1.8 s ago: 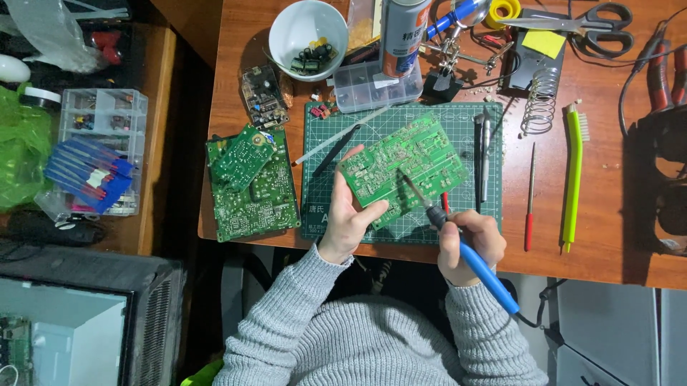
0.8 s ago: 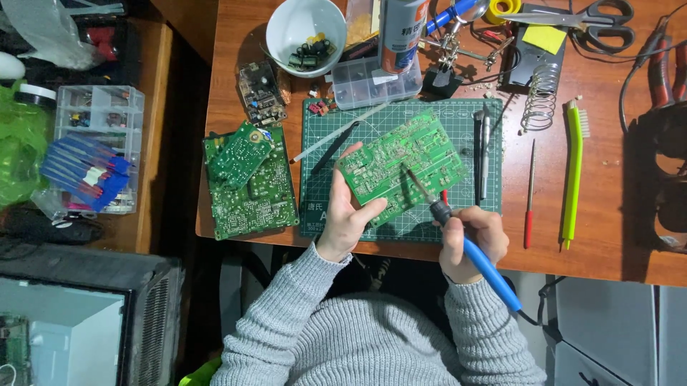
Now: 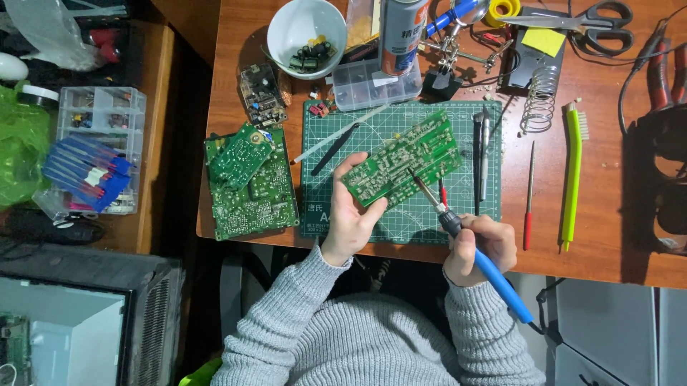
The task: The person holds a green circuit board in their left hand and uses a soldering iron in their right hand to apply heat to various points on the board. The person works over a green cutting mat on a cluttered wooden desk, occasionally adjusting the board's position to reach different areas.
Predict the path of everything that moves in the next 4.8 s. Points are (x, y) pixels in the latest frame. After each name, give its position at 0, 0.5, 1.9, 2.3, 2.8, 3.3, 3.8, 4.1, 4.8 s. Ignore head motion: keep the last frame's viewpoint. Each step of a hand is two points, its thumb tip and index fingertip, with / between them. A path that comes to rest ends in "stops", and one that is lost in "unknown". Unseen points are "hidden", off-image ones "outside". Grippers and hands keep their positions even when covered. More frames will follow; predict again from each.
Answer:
right hand: (467, 225)/(470, 228) (452, 226)/(456, 229) (452, 229)/(454, 233) (452, 230)/(454, 234) (459, 229)/(460, 232) (450, 226)/(452, 232) stops

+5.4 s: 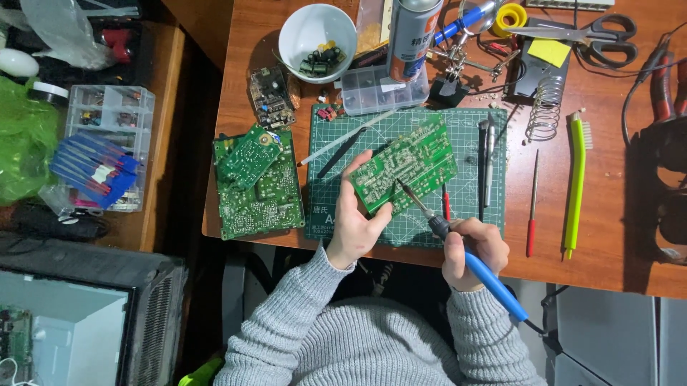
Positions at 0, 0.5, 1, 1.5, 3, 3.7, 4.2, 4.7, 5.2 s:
right hand: (455, 229)/(455, 232) (456, 229)/(454, 232) (458, 232)/(459, 237) (457, 231)/(456, 234) (445, 231)/(447, 230) stops

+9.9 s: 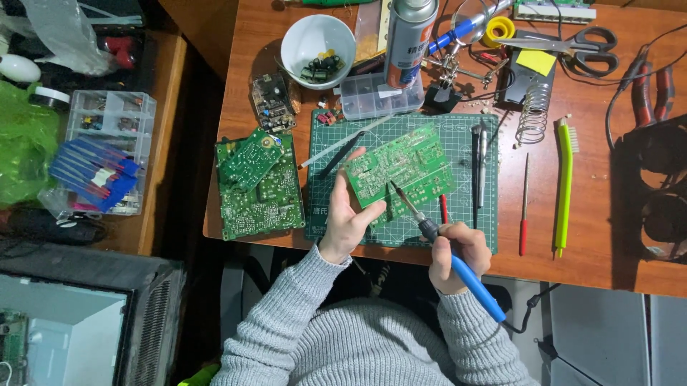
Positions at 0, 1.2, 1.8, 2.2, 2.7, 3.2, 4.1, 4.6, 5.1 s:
left hand: (383, 202)/(362, 152) (379, 201)/(362, 150) (380, 205)/(363, 152) (379, 204)/(363, 151) (383, 206)/(366, 152) (376, 201)/(363, 153) (378, 200)/(363, 150) (375, 197)/(346, 144) (371, 195)/(347, 145)

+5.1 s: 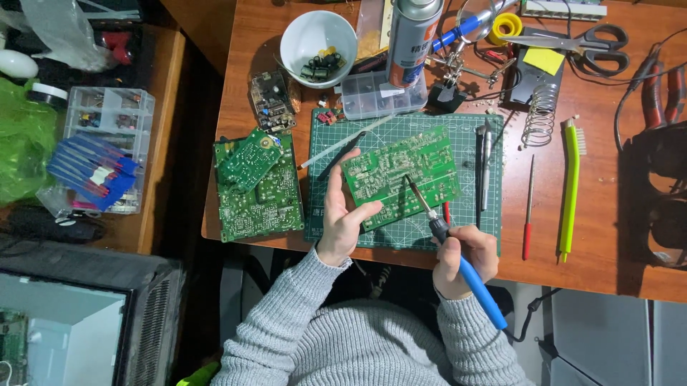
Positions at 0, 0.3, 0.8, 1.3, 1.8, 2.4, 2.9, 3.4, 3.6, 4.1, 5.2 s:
right hand: (453, 234)/(454, 232) (452, 235)/(454, 233) (459, 233)/(459, 231) (453, 236)/(452, 230) (447, 240)/(447, 232) (448, 238)/(448, 229) (443, 238)/(443, 231) (443, 238)/(443, 231) (439, 237)/(440, 233) stops

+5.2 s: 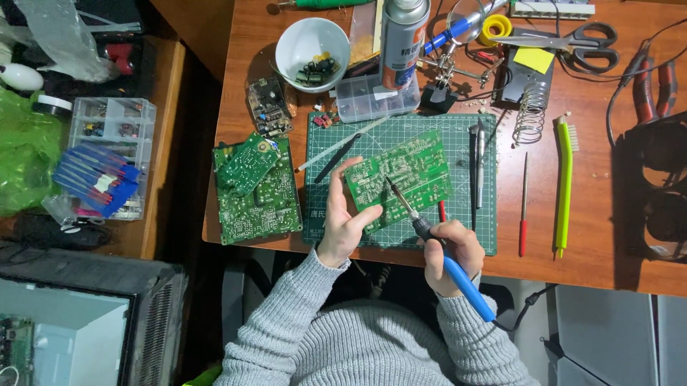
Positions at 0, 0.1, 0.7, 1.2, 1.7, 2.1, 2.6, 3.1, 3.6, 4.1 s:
right hand: (431, 237)/(432, 232) (430, 235)/(431, 232) (430, 236)/(431, 234) (428, 235)/(430, 232) (430, 236)/(433, 234) (430, 235)/(432, 233) (436, 235)/(437, 233) (442, 234)/(441, 232) (443, 234)/(444, 233) (449, 231)/(448, 228)

